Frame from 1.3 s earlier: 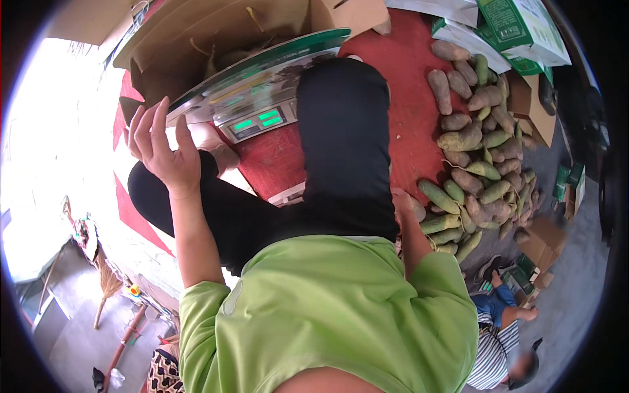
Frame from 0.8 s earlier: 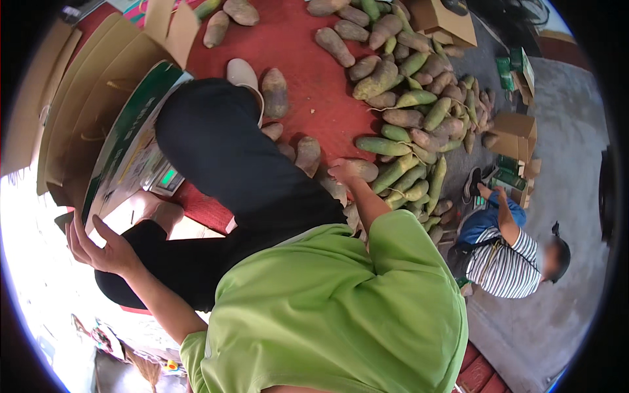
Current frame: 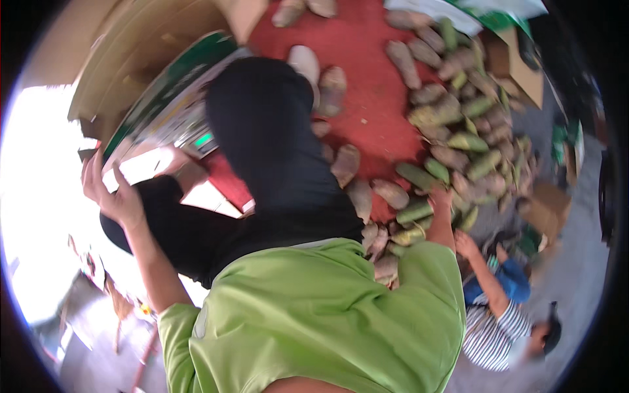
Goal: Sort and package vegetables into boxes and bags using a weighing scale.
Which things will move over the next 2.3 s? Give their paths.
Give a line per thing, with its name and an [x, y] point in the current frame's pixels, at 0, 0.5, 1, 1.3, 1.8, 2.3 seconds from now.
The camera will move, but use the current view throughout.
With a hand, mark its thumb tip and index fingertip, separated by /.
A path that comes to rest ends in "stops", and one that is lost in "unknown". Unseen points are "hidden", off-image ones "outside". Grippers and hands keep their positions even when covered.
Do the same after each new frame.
long green radish: [419, 177] [407, 175] [399, 176] [397, 174] stops
left hand: [113, 161]/[100, 150] [104, 173]/[90, 161] [110, 170]/[93, 159] [106, 173]/[87, 164] stops
right hand: [434, 183]/[430, 184] [430, 180]/[435, 179] [414, 177]/[423, 168] [412, 174]/[421, 164] stops

